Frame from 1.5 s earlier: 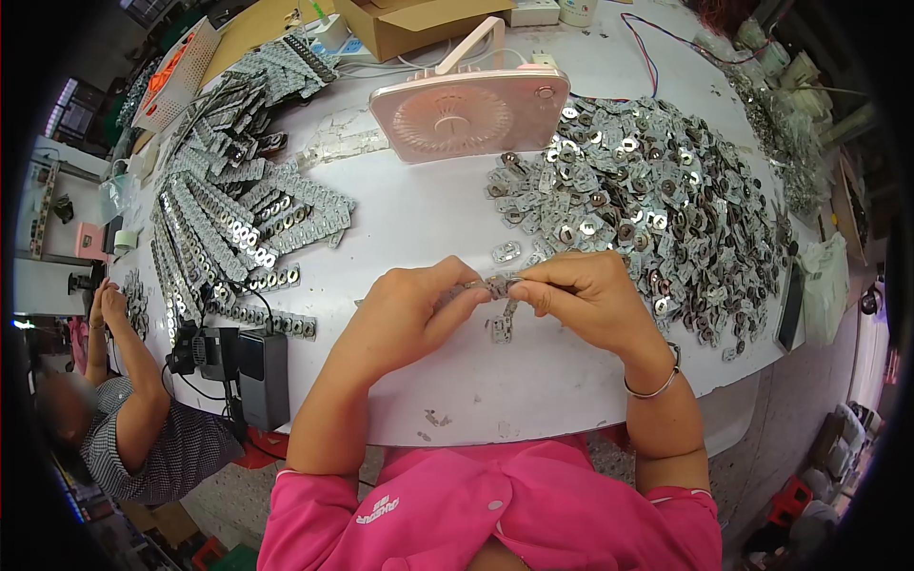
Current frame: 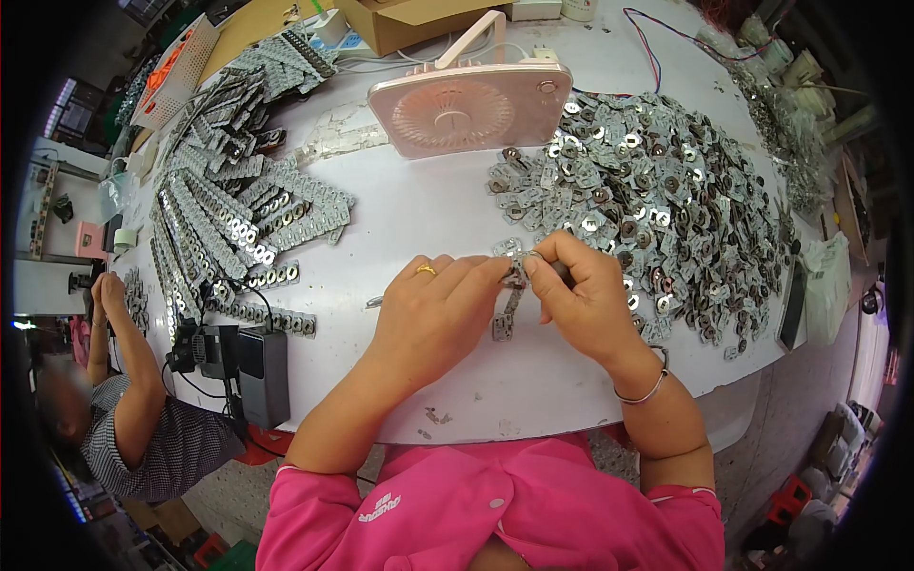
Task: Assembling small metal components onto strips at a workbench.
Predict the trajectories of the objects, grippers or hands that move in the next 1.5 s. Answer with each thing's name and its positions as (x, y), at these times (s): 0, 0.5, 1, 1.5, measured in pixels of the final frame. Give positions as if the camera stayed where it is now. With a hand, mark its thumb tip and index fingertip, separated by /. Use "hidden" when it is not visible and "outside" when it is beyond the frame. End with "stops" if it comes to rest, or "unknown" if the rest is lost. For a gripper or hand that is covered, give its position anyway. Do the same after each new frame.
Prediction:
gray metal component strip: (478, 280) (489, 281) (469, 292) (473, 300)
left hand: (488, 285)/(503, 265) (487, 286)/(505, 255) (474, 302)/(473, 300) (474, 309)/(471, 305)
right hand: (528, 265)/(533, 276) (547, 249)/(548, 247) (532, 276)/(529, 273) (518, 293)/(520, 289)

